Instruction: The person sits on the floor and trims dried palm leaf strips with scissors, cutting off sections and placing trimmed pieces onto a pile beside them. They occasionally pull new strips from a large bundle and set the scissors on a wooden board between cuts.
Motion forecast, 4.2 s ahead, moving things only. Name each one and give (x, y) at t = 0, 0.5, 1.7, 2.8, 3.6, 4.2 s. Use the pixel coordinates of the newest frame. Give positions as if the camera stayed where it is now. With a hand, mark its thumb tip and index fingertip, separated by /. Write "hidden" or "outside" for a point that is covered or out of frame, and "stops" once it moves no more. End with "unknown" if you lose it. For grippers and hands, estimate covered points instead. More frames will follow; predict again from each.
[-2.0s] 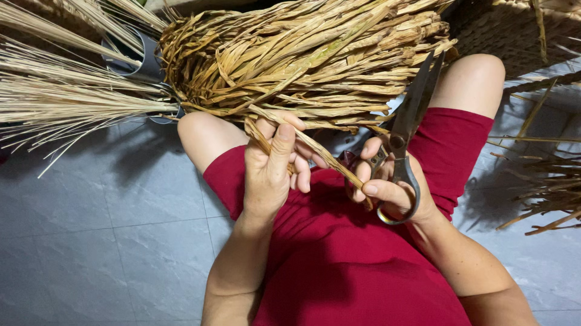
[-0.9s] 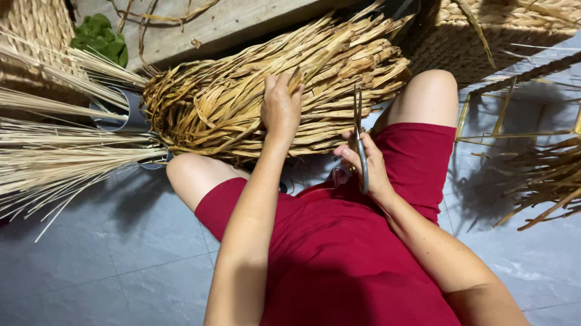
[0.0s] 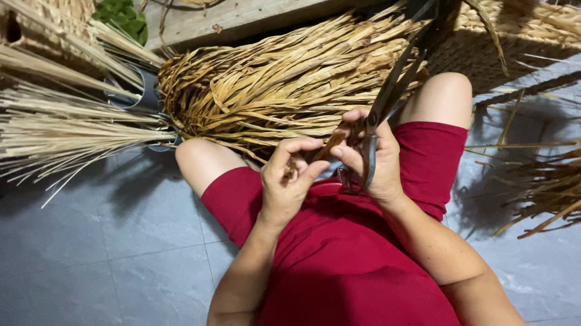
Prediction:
metal scissors with grey handles: (372, 129) (364, 131) (335, 162) (337, 181) (355, 153) (372, 133)
handful of dried leaf strips: (304, 163) (303, 172) (286, 166) (298, 174) (305, 70) (288, 131)
left hand: (322, 164)/(312, 148) (319, 174)/(325, 171) (304, 159)/(304, 157) (308, 165)/(309, 169) (311, 79)/(305, 68) (304, 125)/(300, 120)
right hand: (335, 150)/(348, 117) (333, 159)/(341, 121) (320, 190)/(330, 144) (324, 198)/(331, 171) (342, 160)/(345, 151) (350, 142)/(356, 126)

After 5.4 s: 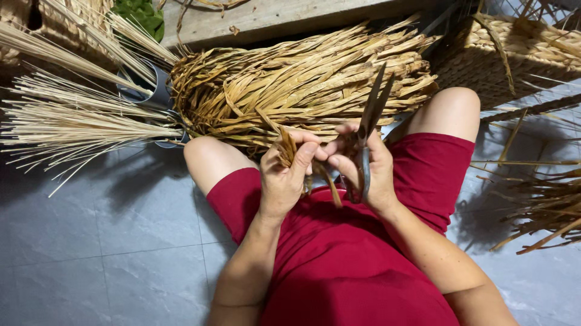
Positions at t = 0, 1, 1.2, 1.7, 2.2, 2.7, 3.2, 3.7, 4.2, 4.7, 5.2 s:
metal scissors with grey handles: (363, 139) (370, 163) (377, 160) (368, 163) (381, 154) (377, 160) (339, 150) (338, 155) (359, 153) (340, 148) (300, 141)
handful of dried leaf strips: (295, 156) (329, 173) (338, 176) (331, 175) (322, 166) (294, 143) (298, 156) (301, 161) (300, 166) (160, 130) (129, 181)
left hand: (313, 145)/(316, 141) (334, 172)/(342, 157) (349, 173)/(350, 155) (324, 179)/(342, 163) (343, 167)/(348, 163) (310, 136)/(311, 131) (316, 145)/(316, 138) (321, 150)/(318, 149) (318, 156)/(322, 154) (166, 93)/(190, 92) (41, 270)/(90, 242)
right hand: (332, 159)/(342, 128) (356, 179)/(359, 161) (360, 169)/(363, 146) (355, 173)/(363, 157) (367, 162)/(373, 149) (358, 168)/(374, 137) (323, 171)/(342, 135) (320, 178)/(336, 142) (336, 171)/(342, 146) (325, 165)/(327, 141) (319, 160)/(281, 152)

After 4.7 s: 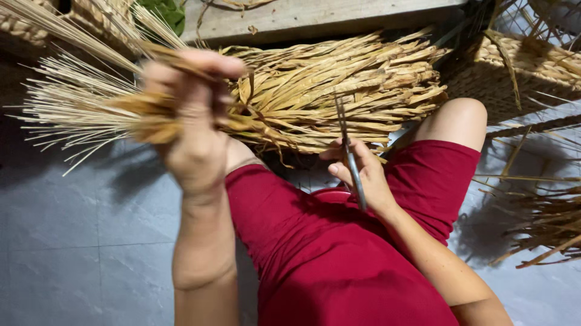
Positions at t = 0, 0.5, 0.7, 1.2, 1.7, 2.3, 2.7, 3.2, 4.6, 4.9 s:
metal scissors with grey handles: (348, 152) (310, 142) (305, 136) (375, 100) (356, 117) (339, 151) (372, 176) (335, 185) (368, 177) (350, 172)
handful of dried leaf strips: (186, 118) (158, 162) (264, 216) (286, 194) (270, 181) (292, 181) (262, 176) (278, 180) (269, 190) (270, 194)
left hand: (195, 82)/(216, 83) (75, 238)/(117, 218) (210, 279)/(221, 276) (192, 265)/(209, 242) (173, 209)/(135, 215) (313, 180)/(315, 166) (277, 173)/(288, 169) (292, 179)/(303, 181) (271, 196)/(290, 187) (270, 202)/(288, 190)
right hand: (332, 167)/(335, 145) (329, 161)/(291, 152) (324, 143)/(282, 132) (339, 114)/(349, 85) (314, 141)/(335, 94) (320, 169)/(326, 127) (350, 187)/(352, 142) (327, 214)/(327, 166) (355, 202)/(348, 174) (344, 194)/(333, 166)

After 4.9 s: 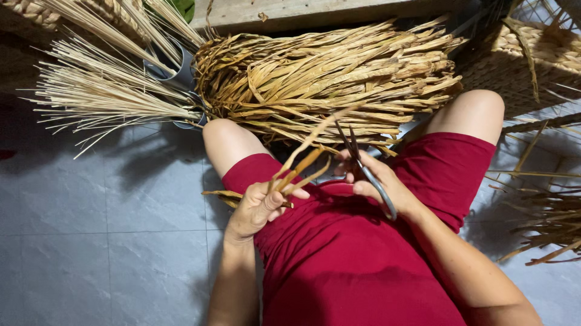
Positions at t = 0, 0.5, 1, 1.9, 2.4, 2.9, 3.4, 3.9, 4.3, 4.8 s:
metal scissors with grey handles: (359, 165) (369, 171) (334, 166) (307, 175) (265, 185) (325, 145) (302, 178) (361, 103) (461, 32) (458, 33)
handful of dried leaf strips: (277, 186) (256, 172) (252, 175) (207, 168) (121, 173) (247, 177) (307, 158) (254, 74) outside (290, 25)
left hand: (276, 194)/(295, 182) (256, 181)/(284, 177) (251, 181)/(277, 176) (214, 186)/(243, 178) (91, 194)/(148, 206) (183, 166)/(189, 165) (285, 134)/(293, 122) (257, 4)/(259, 15) outside outside
right hand: (352, 187)/(341, 159) (362, 191)/(349, 173) (326, 188)/(317, 159) (293, 210)/(290, 163) (260, 207)/(254, 175) (332, 147)/(325, 126) (314, 168)/(299, 160) (352, 101)/(357, 77) (423, 39)/(441, 22) (422, 40)/(433, 26)

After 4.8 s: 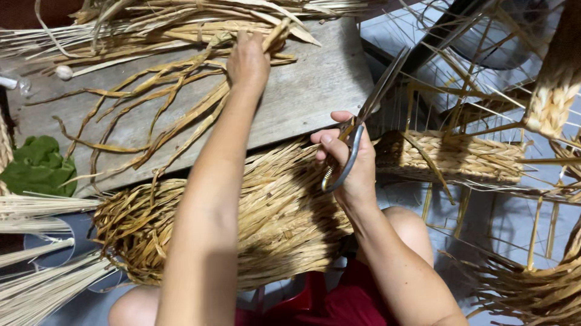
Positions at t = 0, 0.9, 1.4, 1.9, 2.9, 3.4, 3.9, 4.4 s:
metal scissors with grey handles: (360, 122) (345, 123) stops
handful of dried leaf strips: (204, 107) (168, 95) (178, 100) (193, 104) (188, 101) (191, 99) (197, 102) (199, 104)
loose curly dried leaf strips: (168, 77) (168, 77) (168, 77) (168, 77) (167, 82) (174, 79) (187, 86) (182, 91)
left hand: (266, 52)/(260, 42) (217, 47)/(217, 30) (236, 50)/(233, 44) (227, 59)/(227, 58) (262, 73)/(264, 51) (259, 71)/(264, 57) (257, 93)/(266, 78) (262, 88)/(262, 64)
right hand: (327, 135)/(336, 115) (318, 138)/(322, 119) stops

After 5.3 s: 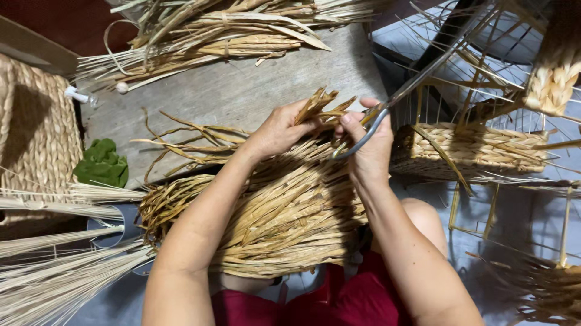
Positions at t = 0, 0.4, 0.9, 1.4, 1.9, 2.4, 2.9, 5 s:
metal scissors with grey handles: (383, 109) (385, 96) (318, 127) (301, 133) (337, 98) (421, 88) (476, 101) (312, 152)
handful of dried leaf strips: (263, 136) (246, 105) (36, 175) (131, 224) (238, 212) (193, 230) (136, 241) hidden
loose curly dried leaf strips: (245, 138) (245, 107) (38, 169) (131, 223) (235, 217) (191, 234) (135, 242) hidden
single long dried leaf strip: hidden hidden (313, 142) (305, 143) (303, 132) (357, 97) (409, 79) (260, 125)
left hand: (319, 122)/(324, 109) (259, 95)/(277, 93) outside/(4, 163) (150, 190)/(145, 175) (263, 181)/(256, 174) (223, 205)/(220, 182) (150, 208)/(145, 198) unknown
right hand: (346, 115)/(364, 100) (353, 105)/(362, 91) (324, 141)/(323, 133) (316, 141)/(313, 127) (331, 106)/(340, 97) (412, 66)/(440, 60) (503, 61)/(493, 64) (299, 158)/(303, 154)

